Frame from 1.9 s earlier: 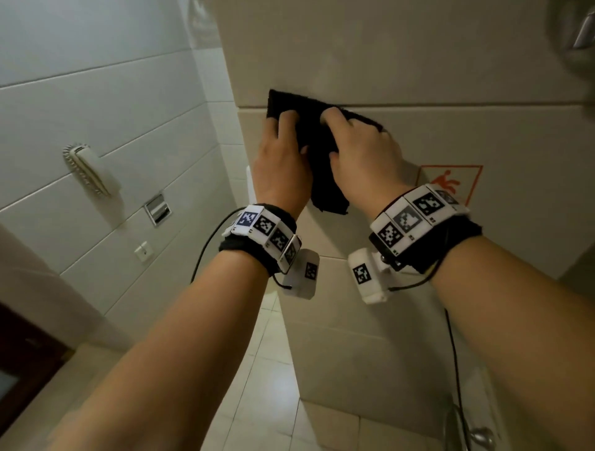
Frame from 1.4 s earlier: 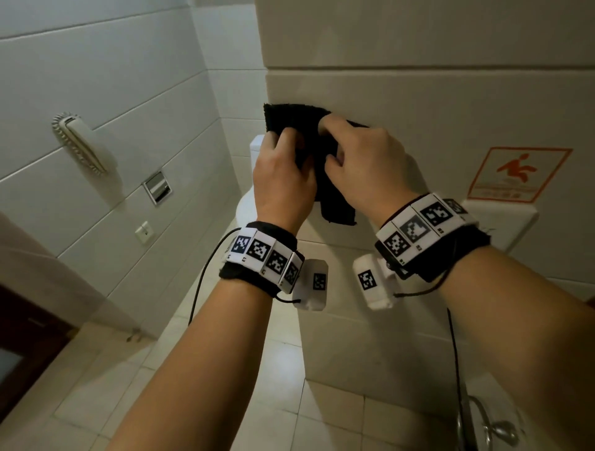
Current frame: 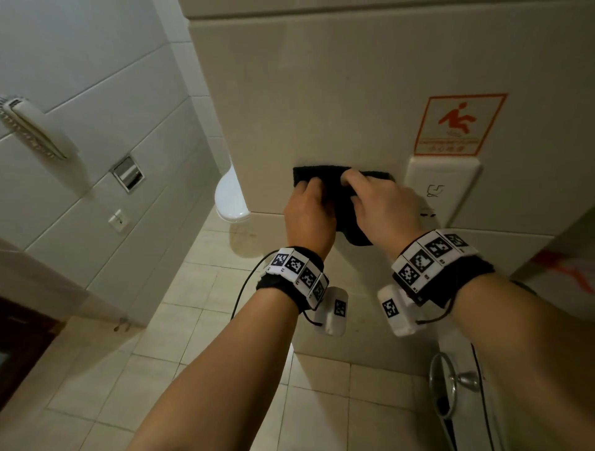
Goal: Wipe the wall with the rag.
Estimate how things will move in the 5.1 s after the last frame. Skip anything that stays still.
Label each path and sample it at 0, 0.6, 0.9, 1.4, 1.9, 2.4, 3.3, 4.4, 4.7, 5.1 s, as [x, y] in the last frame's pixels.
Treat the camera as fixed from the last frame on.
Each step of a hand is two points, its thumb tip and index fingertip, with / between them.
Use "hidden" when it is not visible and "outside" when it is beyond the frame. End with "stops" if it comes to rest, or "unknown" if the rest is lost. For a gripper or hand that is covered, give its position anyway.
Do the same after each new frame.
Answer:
black rag: [340, 197] [343, 51] [331, 116] [319, 196] [352, 187] [366, 53] [337, 186] [255, 179] [250, 123] [300, 60]
left hand: [321, 200]/[323, 199] [313, 46]/[317, 36] [308, 113]/[310, 107] [300, 195]/[300, 195] [332, 187]/[330, 192] [342, 54]/[340, 59] [318, 184]/[318, 189] [239, 181]/[240, 182] [228, 120]/[235, 124] [266, 48]/[272, 50]
right hand: [354, 194]/[342, 179] [363, 35]/[353, 9] [343, 111]/[336, 91] [328, 190]/[321, 183] [369, 179]/[359, 171] [395, 25]/[386, 10] [350, 176]/[347, 174] [263, 171]/[262, 167] [258, 108]/[256, 99] [315, 41]/[312, 31]

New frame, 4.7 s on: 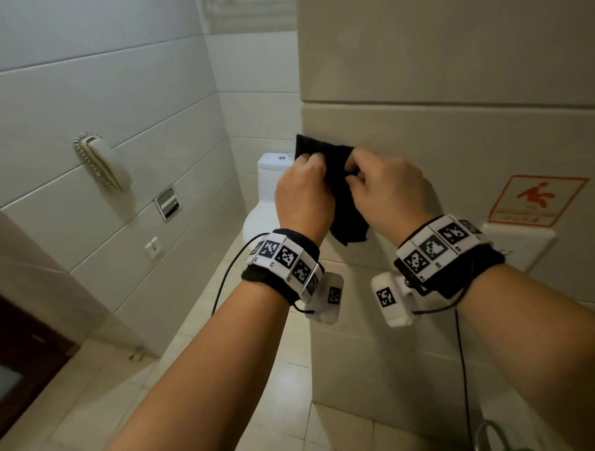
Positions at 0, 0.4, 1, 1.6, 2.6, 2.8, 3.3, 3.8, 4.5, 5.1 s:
black rag: [338, 184] [400, 140] [432, 222] [387, 261] [374, 177] [408, 157] [432, 193] [408, 231] [403, 167] [348, 242]
left hand: [316, 179]/[322, 183] [369, 128]/[377, 131] [410, 217]/[411, 222] [372, 263]/[371, 267] [356, 169]/[356, 175] [386, 149]/[387, 152] [409, 190]/[412, 189] [395, 227]/[387, 222] [383, 141]/[379, 117] [327, 231]/[325, 222]
right hand: [351, 174]/[348, 165] [418, 127]/[414, 118] [448, 215]/[445, 214] [404, 262]/[400, 260] [393, 162]/[385, 153] [427, 142]/[423, 132] [450, 184]/[450, 180] [419, 228]/[418, 223] [425, 145]/[427, 124] [360, 231]/[358, 227]

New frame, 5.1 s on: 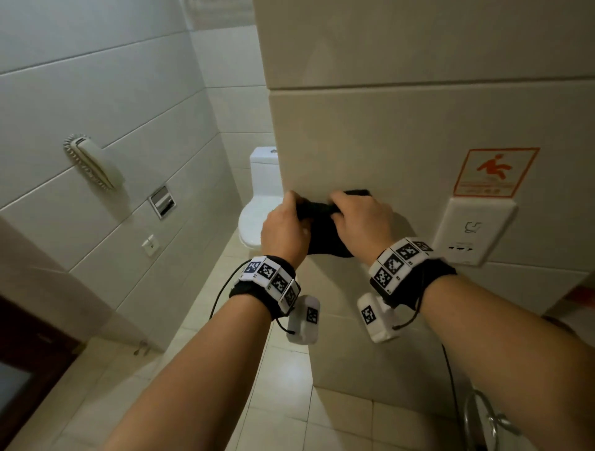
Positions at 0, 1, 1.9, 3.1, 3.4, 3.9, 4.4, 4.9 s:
black rag: [325, 223] [361, 258] [324, 254] [420, 107] [432, 117] [383, 197] [218, 286] outside
left hand: [305, 214]/[303, 205] [339, 250]/[340, 240] [308, 249]/[304, 238] [400, 104]/[398, 60] [412, 114]/[400, 45] [366, 158]/[355, 145] [192, 247]/[191, 235] outside
right hand: [335, 211]/[334, 208] [374, 264]/[368, 248] [335, 266]/[332, 246] [452, 132]/[447, 66] [466, 112]/[450, 73] [409, 148]/[398, 128] [232, 237]/[222, 225] outside

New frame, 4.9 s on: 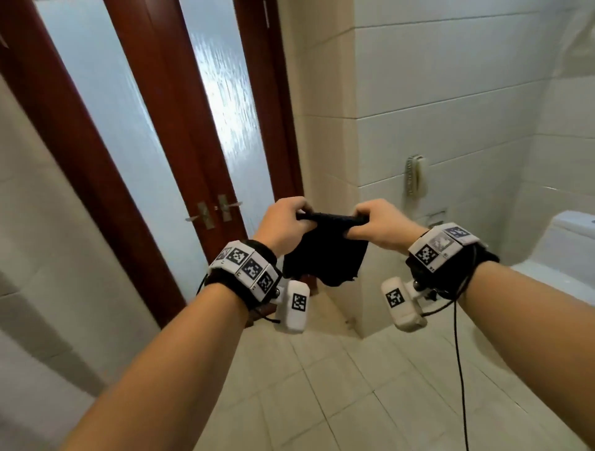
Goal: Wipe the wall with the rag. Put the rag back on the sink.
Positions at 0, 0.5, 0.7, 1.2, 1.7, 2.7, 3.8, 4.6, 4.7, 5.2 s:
black rag: [327, 247] [57, 351] outside hidden hidden hidden hidden hidden hidden hidden
left hand: [313, 223]/[315, 220] [14, 340]/outside outside unknown
right hand: [346, 237]/[351, 232] [62, 319]/[71, 311] outside unknown

